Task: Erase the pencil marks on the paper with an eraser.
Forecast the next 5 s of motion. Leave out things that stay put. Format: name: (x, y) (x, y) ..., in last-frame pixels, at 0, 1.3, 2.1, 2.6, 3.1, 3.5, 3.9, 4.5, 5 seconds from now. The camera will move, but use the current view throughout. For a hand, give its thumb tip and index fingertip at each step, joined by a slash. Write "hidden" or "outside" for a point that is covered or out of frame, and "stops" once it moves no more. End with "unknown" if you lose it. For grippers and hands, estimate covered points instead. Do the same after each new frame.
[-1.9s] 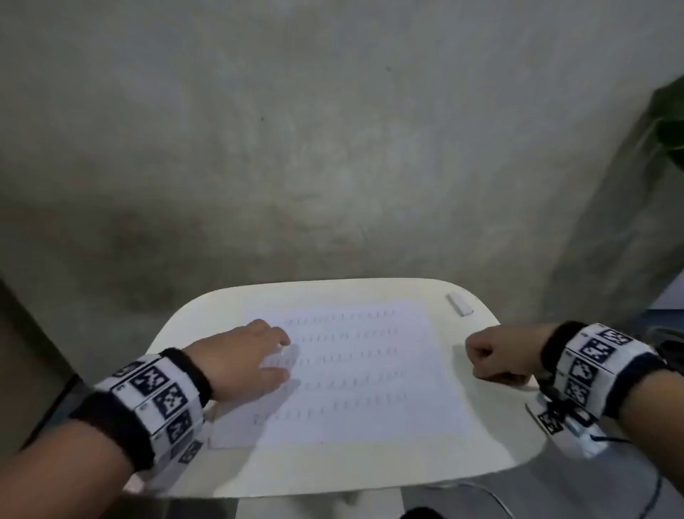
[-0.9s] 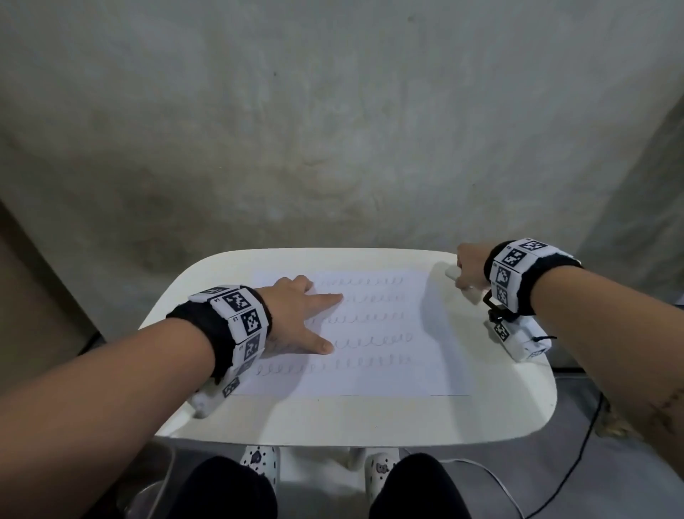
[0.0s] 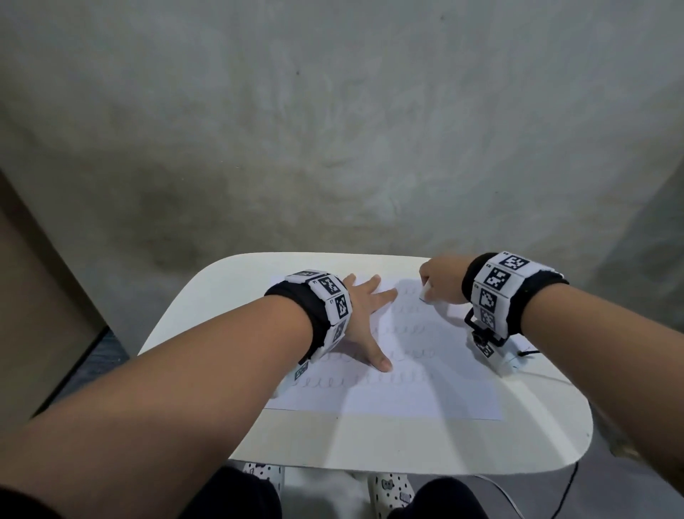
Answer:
small white eraser: (425, 293) (414, 287) (389, 298) (392, 294) (382, 295) (377, 299) (384, 288) (368, 293) (365, 292)
left hand: (386, 370)/(394, 286) (387, 371)/(392, 287) (390, 371)/(375, 281) (395, 378)/(380, 285) (354, 371)/(350, 282) stops
right hand: (431, 290)/(439, 293) (413, 285)/(419, 283) (398, 286)/(409, 289) (396, 289)/(404, 291) (389, 293)/(400, 294) (385, 289)/(394, 294) (384, 287)/(388, 285) (373, 289)/(379, 291) (374, 286)/(375, 293)

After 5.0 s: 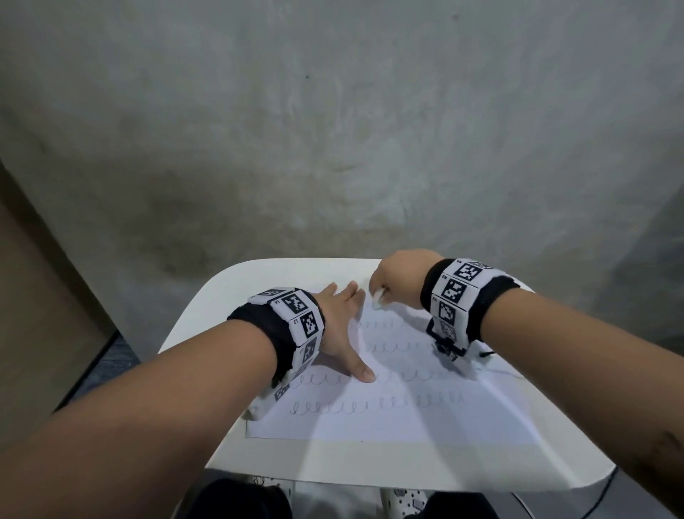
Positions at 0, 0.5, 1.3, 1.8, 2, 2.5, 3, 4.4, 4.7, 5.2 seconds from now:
small white eraser: (378, 299) (382, 290) (377, 300) (385, 272) (379, 268) (368, 307) (363, 309) (355, 310) (346, 315) (357, 294)
left hand: (370, 381)/(363, 289) (369, 380)/(363, 288) (371, 379)/(340, 283) (365, 373)/(339, 285) (348, 366)/(343, 281) (344, 384)/(350, 292) (345, 385)/(350, 293) (343, 387)/(344, 291) (344, 386)/(346, 293) (325, 380)/(327, 291)
right hand: (388, 293)/(388, 300) (395, 288)/(395, 295) (392, 295)/(391, 304) (390, 271)/(388, 276) (372, 261)/(380, 271) (370, 296)/(376, 294) (371, 306)/(377, 309) (359, 302)/(352, 297) (353, 305)/(344, 305) (357, 295)/(356, 287)

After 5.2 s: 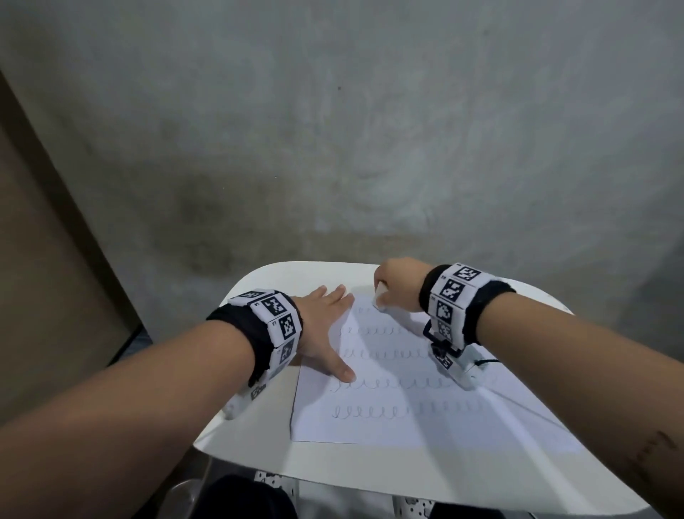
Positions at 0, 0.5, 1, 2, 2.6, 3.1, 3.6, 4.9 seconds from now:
small white eraser: (381, 297) (370, 303) (374, 301) (365, 301) (345, 312) (340, 311) (339, 308) (347, 320)
left hand: (349, 380)/(351, 294) (348, 380)/(349, 294) (348, 380)/(348, 295) (336, 380)/(333, 292) stops
right hand: (382, 298)/(380, 291) (375, 299)/(375, 299) (378, 297)/(376, 297) (370, 293)/(375, 296) (360, 295)/(359, 305) (349, 303)/(351, 307) (344, 308)/(344, 305) (347, 315)/(338, 309)

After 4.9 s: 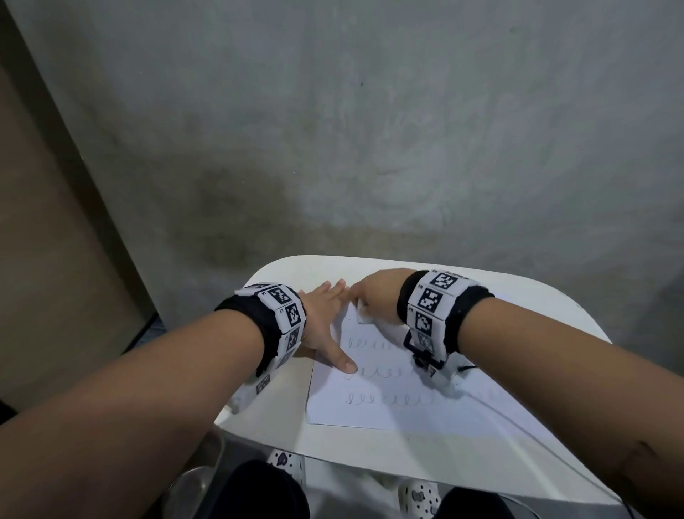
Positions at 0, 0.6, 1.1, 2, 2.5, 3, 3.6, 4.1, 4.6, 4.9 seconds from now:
small white eraser: (363, 314) (363, 314) (370, 315) (388, 310) (387, 313) (389, 316) (395, 311) (404, 312) (424, 289) (410, 308)
left hand: (349, 373)/(354, 285) (348, 372)/(354, 287) (348, 372)/(349, 287) (349, 371)/(347, 286) (349, 372)/(347, 286) (350, 372)/(346, 287) (350, 371)/(346, 286) (350, 371)/(347, 286) (375, 362)/(371, 278) (393, 378)/(393, 289)
right hand: (363, 309)/(354, 303) (368, 309)/(363, 306) (379, 311)/(376, 312) (392, 308)/(390, 308) (393, 309)/(392, 312) (395, 312)/(392, 316) (402, 310)/(400, 312) (411, 307)/(408, 310) (416, 280)/(415, 287) (412, 301)/(413, 297)

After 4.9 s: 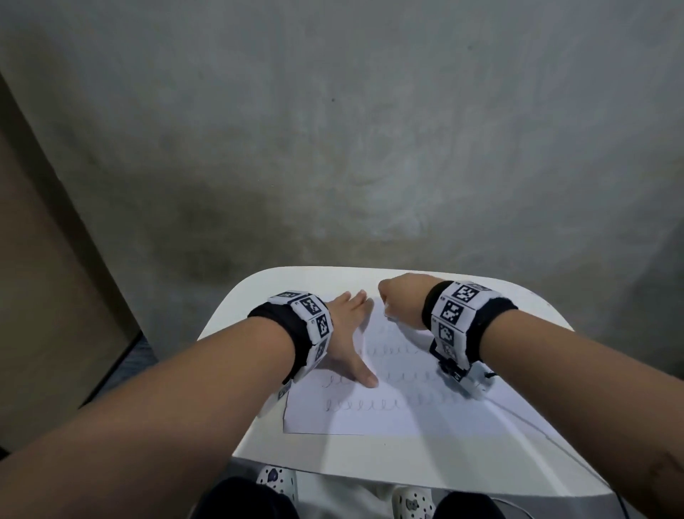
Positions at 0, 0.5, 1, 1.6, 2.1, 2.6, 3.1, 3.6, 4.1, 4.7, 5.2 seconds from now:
small white eraser: (388, 315) (391, 317) (386, 320) (398, 312) (405, 311) (412, 313) (422, 311) (428, 311) (433, 312) (439, 312) (445, 313)
right hand: (389, 308)/(390, 304) (393, 314)/(393, 312) (387, 318)/(390, 314) (404, 309)/(404, 315) (413, 305)/(410, 313) (422, 310)/(417, 317) (431, 308)/(426, 316) (437, 309)/(432, 317) (446, 309)/(440, 321) (451, 311)/(445, 321) (455, 311)/(454, 318)

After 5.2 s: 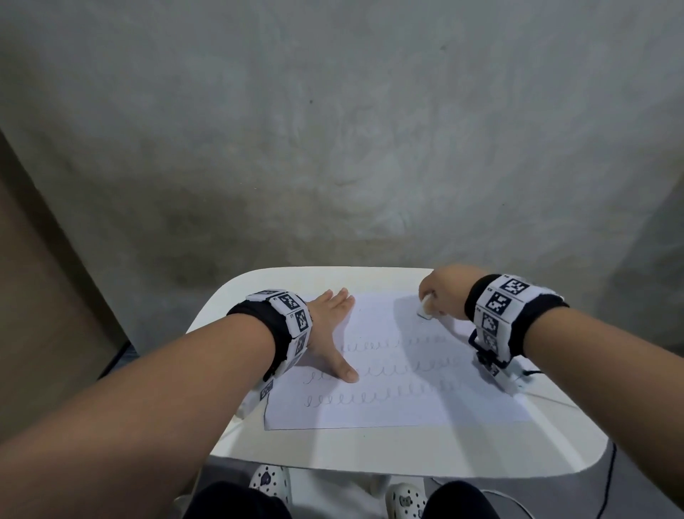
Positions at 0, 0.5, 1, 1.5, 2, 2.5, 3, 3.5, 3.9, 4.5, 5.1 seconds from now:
small white eraser: (426, 308) (432, 307) (438, 304) (453, 286) (439, 315) (443, 310) (446, 310) (446, 314) (448, 330) (455, 332) (449, 326)
left hand: (353, 380)/(351, 295) (352, 381)/(351, 295) (353, 380)/(351, 294) (362, 377)/(367, 290) (423, 395)/(412, 305) stops
right hand: (436, 306)/(434, 313) (440, 305)/(438, 314) (449, 303)/(445, 313) (450, 284)/(447, 289) (440, 308)/(448, 309) (444, 303)/(448, 313) (448, 303)/(451, 313) (448, 308)/(456, 318) (451, 322)/(455, 335) (470, 331)/(463, 335) (455, 322)/(456, 329)

